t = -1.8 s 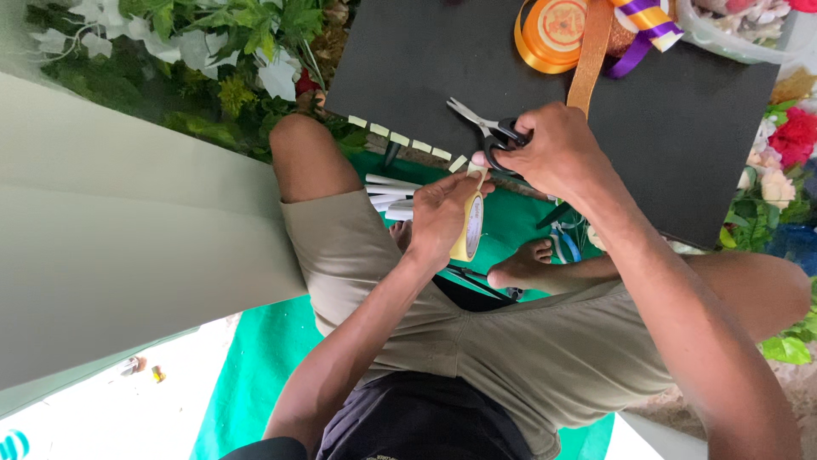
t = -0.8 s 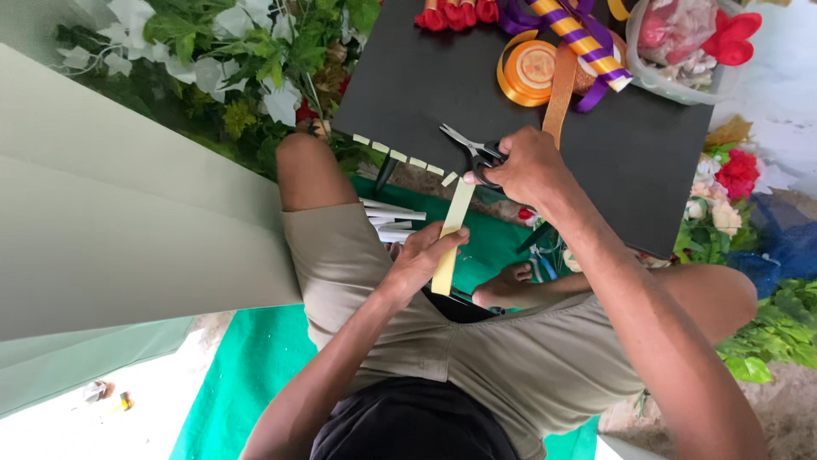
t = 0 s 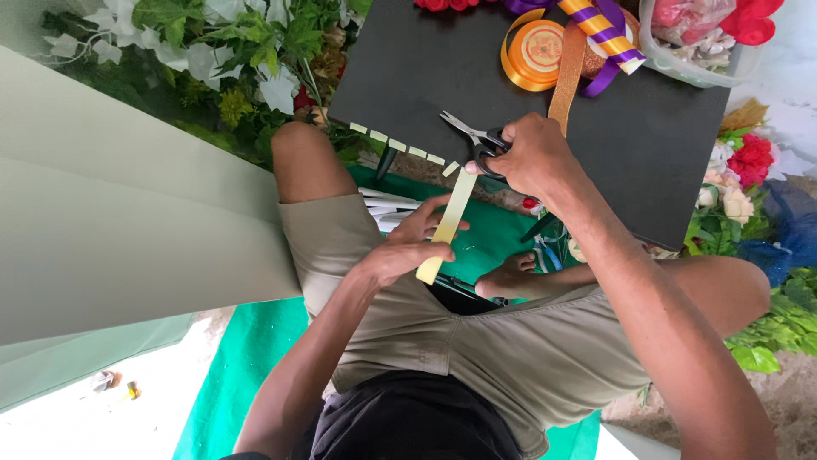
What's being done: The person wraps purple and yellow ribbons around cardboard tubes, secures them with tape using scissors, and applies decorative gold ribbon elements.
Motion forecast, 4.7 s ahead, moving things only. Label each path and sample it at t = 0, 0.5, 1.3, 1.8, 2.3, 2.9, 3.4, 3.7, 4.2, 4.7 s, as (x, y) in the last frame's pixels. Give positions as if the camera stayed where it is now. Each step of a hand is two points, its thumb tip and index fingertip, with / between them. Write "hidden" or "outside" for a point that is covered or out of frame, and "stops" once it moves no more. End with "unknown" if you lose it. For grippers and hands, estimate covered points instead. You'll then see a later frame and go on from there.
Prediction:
black-handled scissors: (480, 141) (478, 137) (530, 208) (513, 199) (510, 195) (506, 194) (509, 195) (512, 194) (514, 205) (653, 166)
roll of pale yellow tape: (434, 258) (450, 232) (454, 233) (453, 234) (454, 233) (455, 233) (456, 233) (455, 234) (442, 270) (375, 146)
left hand: (458, 260)/(455, 199) (468, 180)/(472, 180) (466, 179)/(470, 188) (471, 180)/(473, 183) (471, 179)/(474, 181) (472, 179)/(474, 181) (473, 179)/(475, 180) (472, 178)/(474, 179) (460, 222)/(461, 219) (384, 105)/(390, 78)
right hand: (478, 162)/(507, 161) (489, 155)/(505, 156) (563, 228)/(568, 243) (506, 213)/(550, 233) (502, 210)/(548, 223) (489, 213)/(542, 217) (496, 213)/(545, 215) (497, 211)/(545, 213) (500, 226)/(541, 225) (638, 183)/(674, 203)

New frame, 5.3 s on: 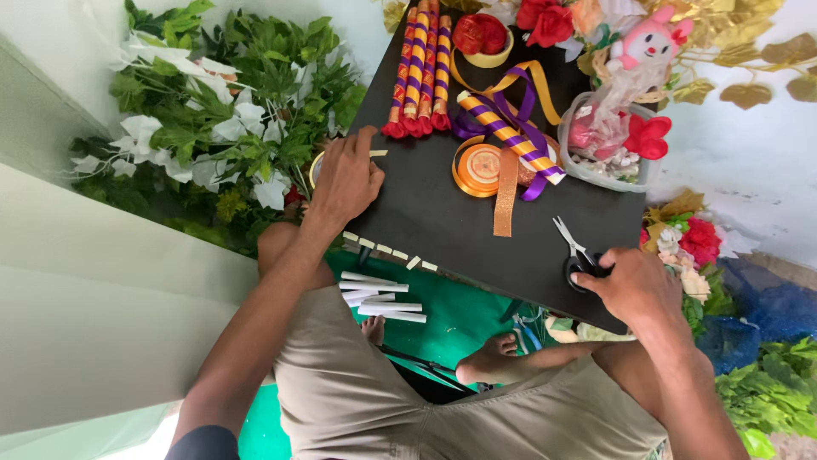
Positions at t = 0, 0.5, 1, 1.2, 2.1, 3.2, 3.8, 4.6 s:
purple and yellow striped tube: (511, 137) (511, 137) (504, 129) (505, 116) (389, 153) (394, 141) (395, 136) (401, 139)
left hand: (373, 162)/(376, 132) (385, 158)/(371, 131) (418, 143)/(408, 141) (446, 124)/(441, 126) (361, 80)/(389, 99) (366, 78)/(392, 89) (365, 71)/(403, 80) (377, 66)/(406, 101)
right hand: (573, 276)/(599, 270) (533, 164)/(549, 145) (522, 162)/(535, 153) (522, 157)/(537, 150) (407, 210)/(405, 212) (423, 203)/(409, 220) (416, 216)/(404, 218) (410, 224)/(405, 232)

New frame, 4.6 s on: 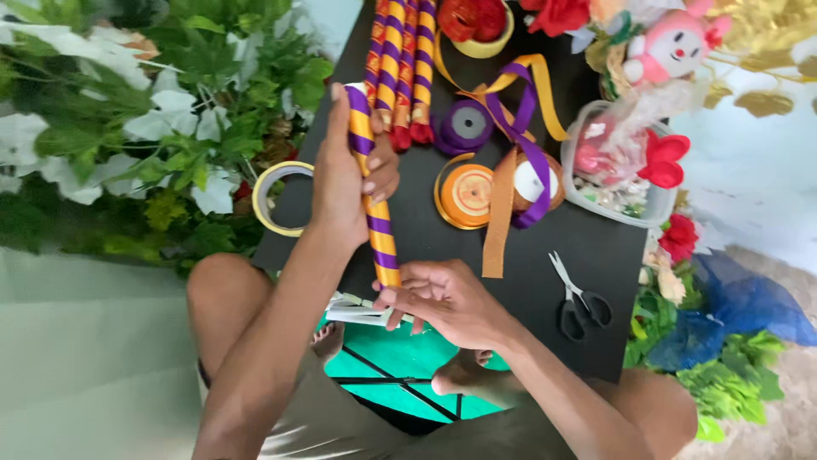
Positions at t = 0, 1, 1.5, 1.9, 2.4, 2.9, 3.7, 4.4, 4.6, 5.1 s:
purple and yellow striped tube: (373, 189) (325, 177) (214, 160) (247, 157) (355, 199) (370, 205) (373, 208) (387, 225) (398, 236) (402, 241)
short piece of glittery gold ribbon: (498, 110) (498, 110) (498, 110) (498, 110) (498, 110) (498, 110) (490, 114) (479, 103) (451, 161) (469, 187)
left hand: (337, 88)/(379, 133) (289, 73)/(337, 82) (137, 60)/(203, 70) (202, 51)/(251, 92) (366, 94)/(389, 150) (389, 106)/(405, 160) (391, 109)/(409, 162) (407, 118)/(433, 182) (430, 125)/(429, 190) (459, 162)/(461, 200)
right hand: (385, 296)/(379, 296) (404, 285)/(390, 277) (497, 248)/(490, 237) (549, 220)/(549, 210) (524, 112)/(515, 104) (515, 118)/(511, 120) (491, 137)/(494, 117) (527, 122)/(519, 125) (504, 174)/(512, 171) (478, 217)/(489, 202)

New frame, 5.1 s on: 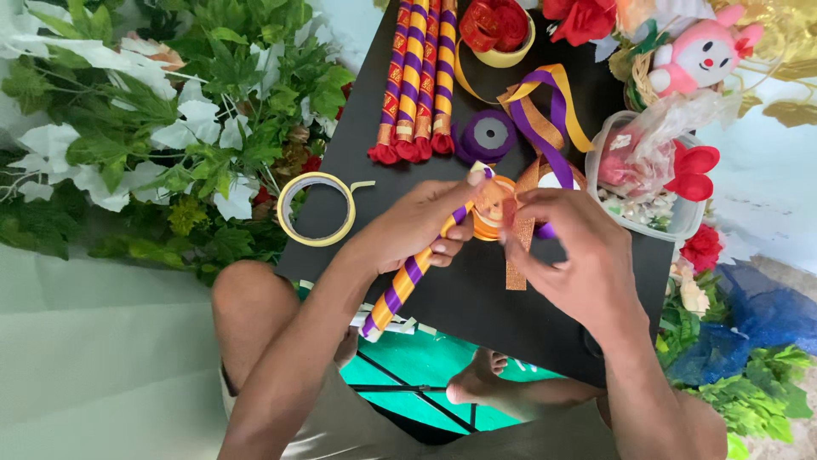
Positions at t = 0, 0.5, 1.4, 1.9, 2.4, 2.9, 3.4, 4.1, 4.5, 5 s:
purple and yellow striped tube: (425, 252) (442, 276) (457, 254) (446, 249) (447, 254) (449, 254) (447, 258) (440, 259) stops
short piece of glittery gold ribbon: (503, 204) (521, 239) (547, 229) (525, 230) (525, 220) (526, 220) (526, 231) (524, 237) (522, 237) (523, 244)
left hand: (485, 174)/(485, 211) (520, 222)/(492, 259) (509, 195)/(505, 227) (503, 204)/(483, 235) (498, 197)/(490, 242) (510, 207)/(487, 245) (517, 215)/(483, 254) (509, 222)/(485, 252) (508, 224)/(483, 250) (516, 237)/(485, 264)
right hand: (503, 229)/(515, 215) (521, 242)/(514, 214) (547, 228)/(549, 225) (529, 239)/(538, 227) (523, 223)/(529, 224) (518, 226)/(525, 227) (523, 228)/(526, 230) (529, 231)/(532, 232) (527, 232)/(530, 232) (524, 239)/(524, 205)

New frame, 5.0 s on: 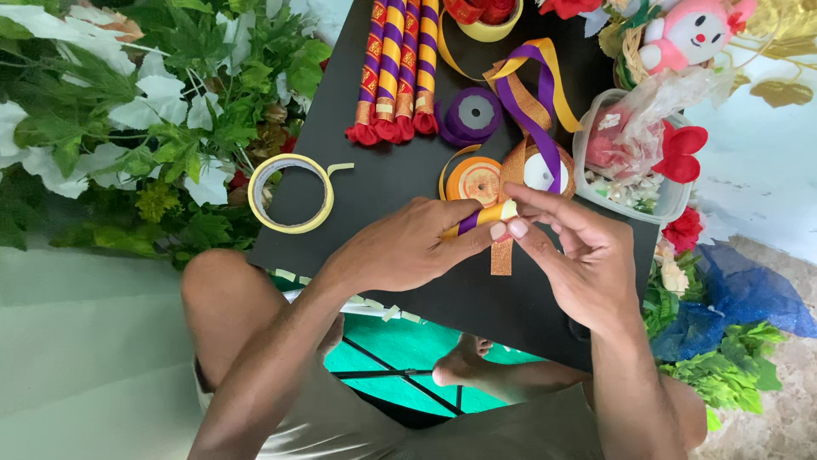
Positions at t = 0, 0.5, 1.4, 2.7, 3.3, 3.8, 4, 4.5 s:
purple and yellow striped tube: (419, 252) (416, 252) (413, 242) (418, 249) (418, 251) (418, 245) (416, 246) (397, 237)
left hand: (502, 224)/(470, 252) (505, 227)/(475, 248) (496, 232)/(466, 217) (506, 239)/(448, 248) (505, 238)/(472, 256) (505, 231)/(468, 253) (505, 232)/(465, 257) (490, 221)/(430, 239)
right hand: (510, 226)/(509, 190) (514, 232)/(505, 201) (519, 209)/(517, 205) (517, 236)/(513, 208) (528, 230)/(517, 196) (522, 230)/(515, 200) (523, 233)/(517, 203) (519, 224)/(523, 187)

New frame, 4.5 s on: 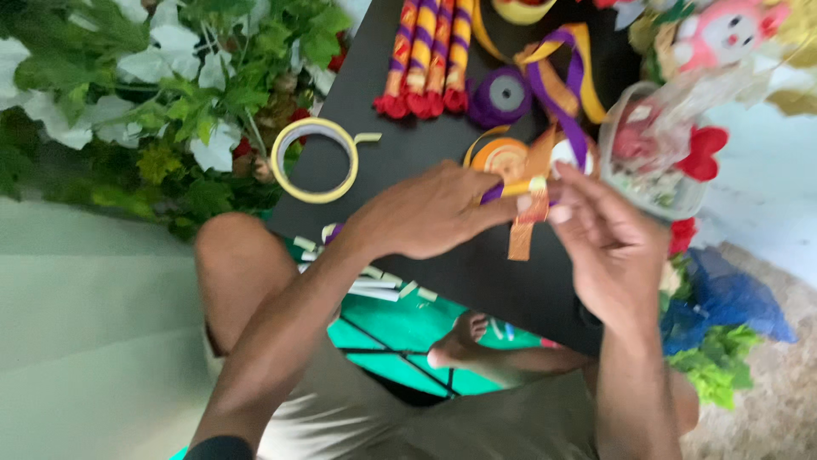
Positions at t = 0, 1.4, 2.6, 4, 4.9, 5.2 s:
purple and yellow striped tube: (434, 210) (382, 198) (436, 249) (428, 238) (440, 237) (451, 240)
short piece of glittery gold ribbon: (535, 206) (483, 179) (539, 258) (531, 235) (542, 235) (550, 235)
small piece of pale yellow tape: (428, 294) (441, 307) (544, 253) (536, 228) (549, 227) (553, 226)
left hand: (534, 199)/(466, 214) (481, 180)/(407, 193) (536, 263)/(473, 272) (522, 245)/(498, 240) (533, 243)/(487, 247) (553, 245)/(496, 248)
right hand: (552, 207)/(560, 170) (445, 326)/(452, 316) (548, 262)/(543, 260) (540, 246)/(532, 236) (541, 245)/(534, 219) (552, 240)/(546, 217)

